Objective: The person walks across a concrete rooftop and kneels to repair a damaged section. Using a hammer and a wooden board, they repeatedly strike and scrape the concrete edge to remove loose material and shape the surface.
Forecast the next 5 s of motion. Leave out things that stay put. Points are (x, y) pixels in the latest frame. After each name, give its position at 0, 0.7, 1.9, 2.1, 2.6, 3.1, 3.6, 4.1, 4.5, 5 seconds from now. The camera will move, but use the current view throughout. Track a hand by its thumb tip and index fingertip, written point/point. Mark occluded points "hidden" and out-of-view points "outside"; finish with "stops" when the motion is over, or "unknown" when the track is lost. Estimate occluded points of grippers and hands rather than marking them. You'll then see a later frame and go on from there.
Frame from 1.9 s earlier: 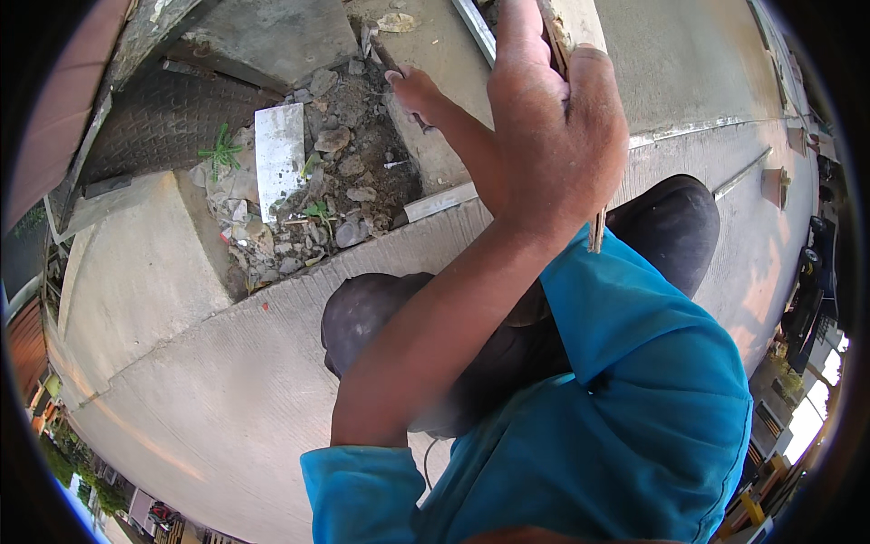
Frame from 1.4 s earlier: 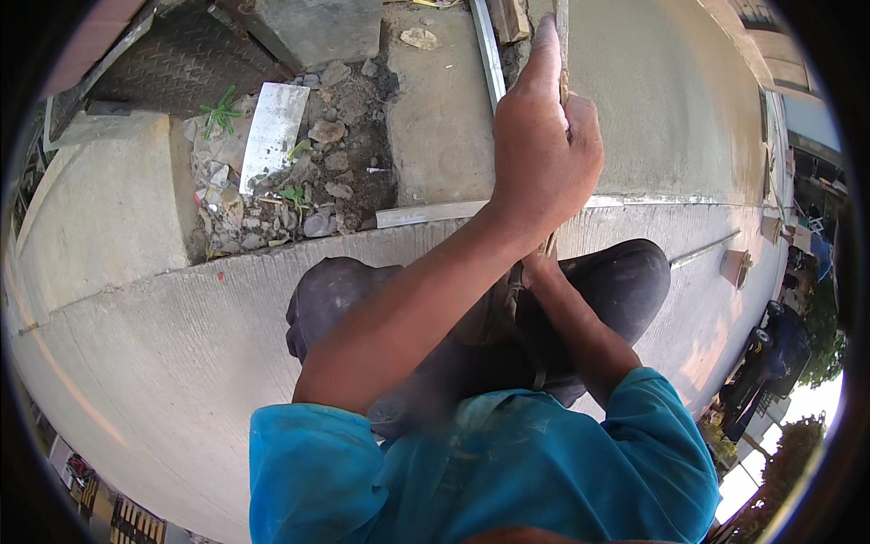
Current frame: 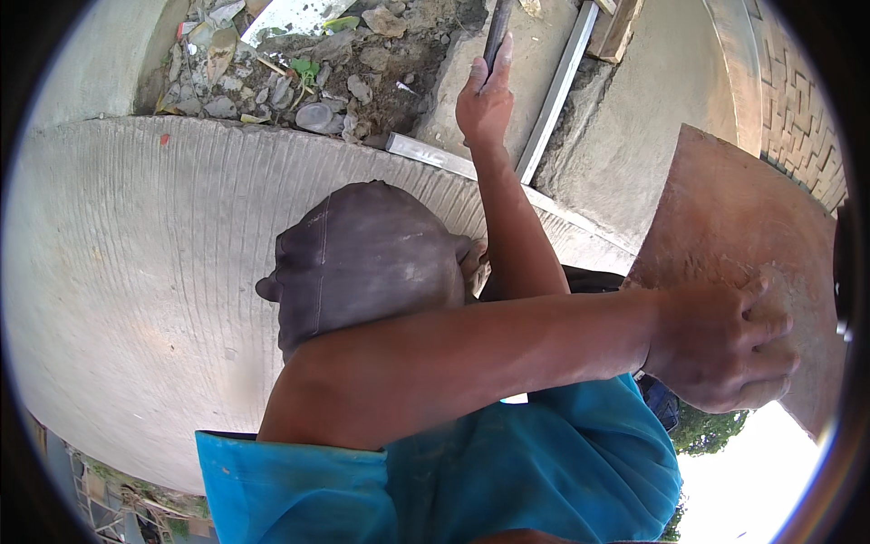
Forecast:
metal hammer with dark handle: (495, 38) (476, 40) (465, 58) (453, 88) (467, 66) (451, 103) (462, 59) (468, 84) (481, 110) (694, 214)
thin wooden board: (754, 245) (745, 212) (730, 214) (730, 220) (723, 207) (731, 210) (724, 205) (730, 210) (766, 181) (788, 164)
left hand: (746, 403)/(770, 371) (772, 370)/(797, 340) (761, 366)/(780, 339) (762, 358)/(778, 330) (769, 341)/(782, 312) (770, 347)/(778, 319) (763, 344)/(777, 312) (735, 313)/(761, 289) (727, 266)/(771, 248) (723, 200)/(774, 175)
right hand: (478, 64)/(508, 40) (461, 67)/(481, 41) (462, 74)/(474, 46) (455, 95)/(465, 67) (454, 79)/(468, 51) (451, 106)/(458, 75) (455, 70)/(467, 47) (459, 120)/(462, 80) (479, 136)/(478, 127) (694, 201)/(682, 195)

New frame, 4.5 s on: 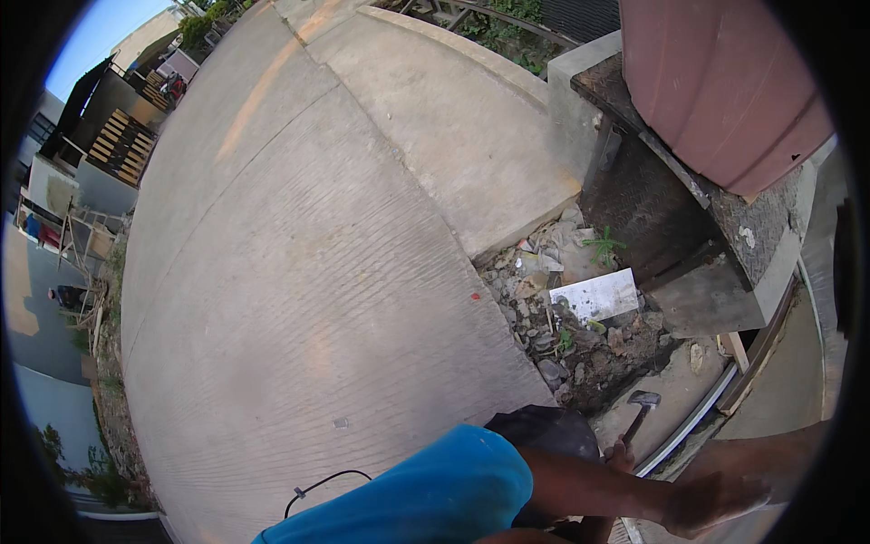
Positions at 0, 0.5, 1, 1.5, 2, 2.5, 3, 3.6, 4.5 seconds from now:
metal hammer with dark handle: (633, 427) (724, 528) (732, 541) outside outside outside (719, 543) (684, 503) (594, 439)
thin wooden board: (768, 462) (785, 445) (736, 409) (709, 389) (702, 378) (689, 377) (683, 379) (700, 415) (725, 488)
left hand: (726, 523)/(760, 503) (737, 481)/(773, 455) (701, 425)/(730, 390) (672, 413)/(695, 382) (672, 400)/(691, 370) (680, 383)/(696, 354) (676, 380)/(696, 354) (739, 426)/(775, 399) unknown
right hand: (621, 443)/(624, 438) (729, 518)/(723, 515) unknown

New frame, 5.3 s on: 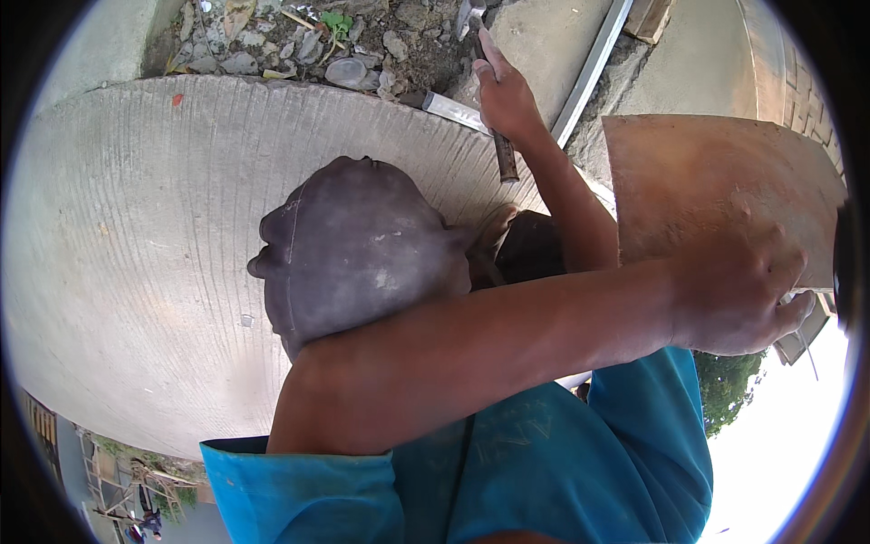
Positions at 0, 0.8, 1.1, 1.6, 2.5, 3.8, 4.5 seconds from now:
metal hammer with dark handle: (488, 82) (482, 111) (471, 75) (458, 76) (709, 239) (718, 275) (748, 238)
thin wooden board: (734, 190) (729, 188) (729, 183) (728, 169) (651, 44) (558, 11) outside
left hand: (772, 320)/(795, 284) (775, 329)/(798, 291) (776, 334)/(799, 295) (779, 320)/(799, 280) (627, 101)/(659, 59) (541, 27)/outside (531, 35)/outside
right hand: (472, 74)/(472, 50) (464, 98)/(457, 86) (453, 57)/(439, 48) (446, 75)/(441, 58) (716, 222)/(724, 240) (739, 248)/(745, 263) (764, 240)/(761, 202)

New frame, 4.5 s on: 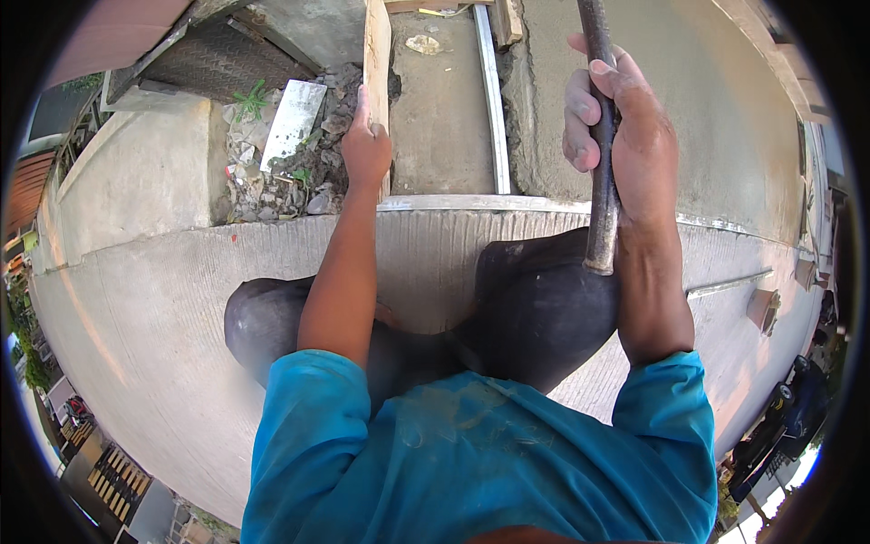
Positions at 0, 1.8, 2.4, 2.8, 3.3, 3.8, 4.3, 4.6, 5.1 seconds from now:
metal hammer with dark handle: (602, 95) (417, 82) (408, 88) (565, 221) (618, 288) stops
thin wooden board: (377, 68) (381, 100) (377, 85) (377, 88) (395, 88) stops
left hand: (376, 124)/(352, 89) (390, 150)/(372, 140) (379, 140)/(360, 130) (378, 141)/(357, 128) (398, 128)/(375, 100) (499, 169)/(475, 141) stops
right hand: (609, 67)/(571, 43) (435, 102)/(431, 77) (421, 106)/(419, 76) (553, 237)/(564, 235) (605, 292)/(614, 301) stops

